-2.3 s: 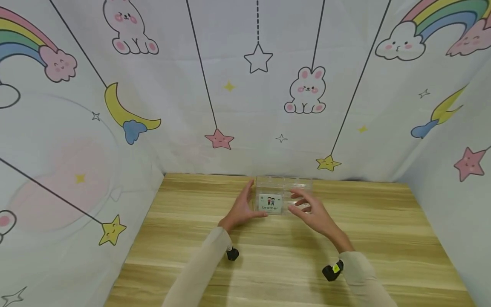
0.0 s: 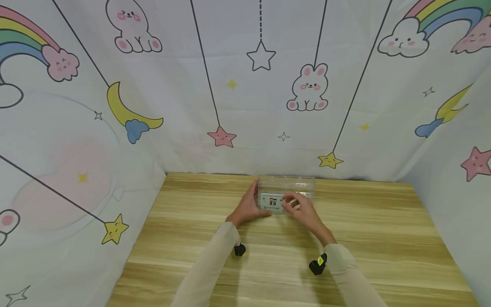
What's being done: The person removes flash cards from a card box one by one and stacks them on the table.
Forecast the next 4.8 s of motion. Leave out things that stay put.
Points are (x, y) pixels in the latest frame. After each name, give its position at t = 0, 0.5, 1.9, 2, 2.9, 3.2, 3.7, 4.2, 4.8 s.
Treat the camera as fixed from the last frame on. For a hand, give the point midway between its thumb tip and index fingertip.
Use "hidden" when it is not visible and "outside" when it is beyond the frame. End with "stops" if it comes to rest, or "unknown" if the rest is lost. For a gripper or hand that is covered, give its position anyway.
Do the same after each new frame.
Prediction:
pale green "brother" flash card: (272, 204) (272, 205) (277, 200) (279, 200) (300, 225) (303, 232) stops
right hand: (277, 200) (277, 201) (282, 192) (284, 192) (298, 219) (300, 225) (299, 231) stops

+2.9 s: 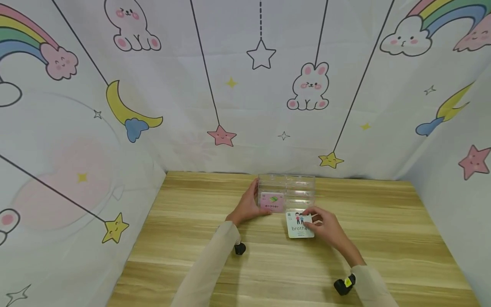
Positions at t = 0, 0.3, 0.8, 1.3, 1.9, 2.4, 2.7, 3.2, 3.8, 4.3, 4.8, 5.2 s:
pale green "brother" flash card: (300, 225) (303, 232) stops
right hand: (298, 218) (300, 224) (299, 231) (299, 231) (298, 231) (293, 217) (284, 208) (278, 203) (277, 203) (274, 205) (274, 199) (276, 196)

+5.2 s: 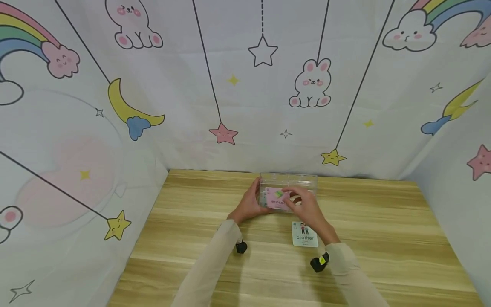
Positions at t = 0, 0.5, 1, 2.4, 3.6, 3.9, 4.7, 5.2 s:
pink "eraser" flash card: (278, 199) (291, 206) (303, 218) (304, 233) stops
right hand: (277, 195) (287, 198) (300, 208) (301, 223) (300, 225) (300, 226) (299, 222) (286, 206)

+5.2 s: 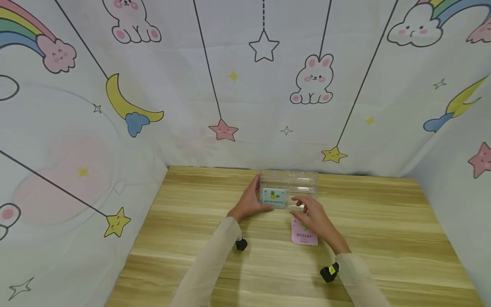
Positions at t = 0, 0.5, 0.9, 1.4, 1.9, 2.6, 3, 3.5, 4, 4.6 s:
light teal "pineapple" flash card: (274, 199) (274, 199) (273, 199) (273, 199) (273, 199) (272, 198) (273, 196) (282, 198) (293, 204) (306, 218)
right hand: (286, 204) (280, 198) (279, 198) (279, 198) (278, 198) (273, 198) (275, 194) (279, 193) (290, 198) (304, 211)

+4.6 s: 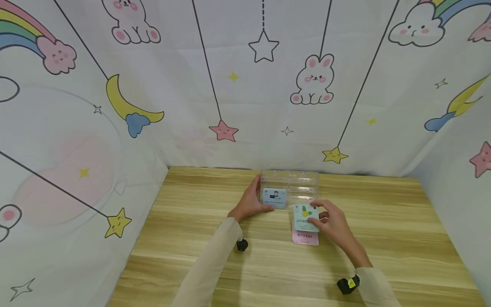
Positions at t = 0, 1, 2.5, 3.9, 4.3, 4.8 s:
light teal "pineapple" flash card: (306, 218) (305, 230) stops
right hand: (304, 211) (304, 222) (301, 224) (299, 221) (290, 208) (280, 199)

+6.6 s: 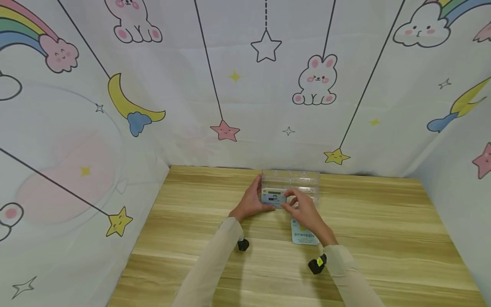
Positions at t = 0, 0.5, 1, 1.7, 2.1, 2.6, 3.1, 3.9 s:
light blue flash card with person at computer: (274, 200) (273, 199) (276, 197) (295, 207) (301, 215) (304, 224) (304, 227) (305, 230)
right hand: (277, 199) (273, 198) (275, 195) (290, 201) (297, 208) (300, 215) (300, 219) (300, 223)

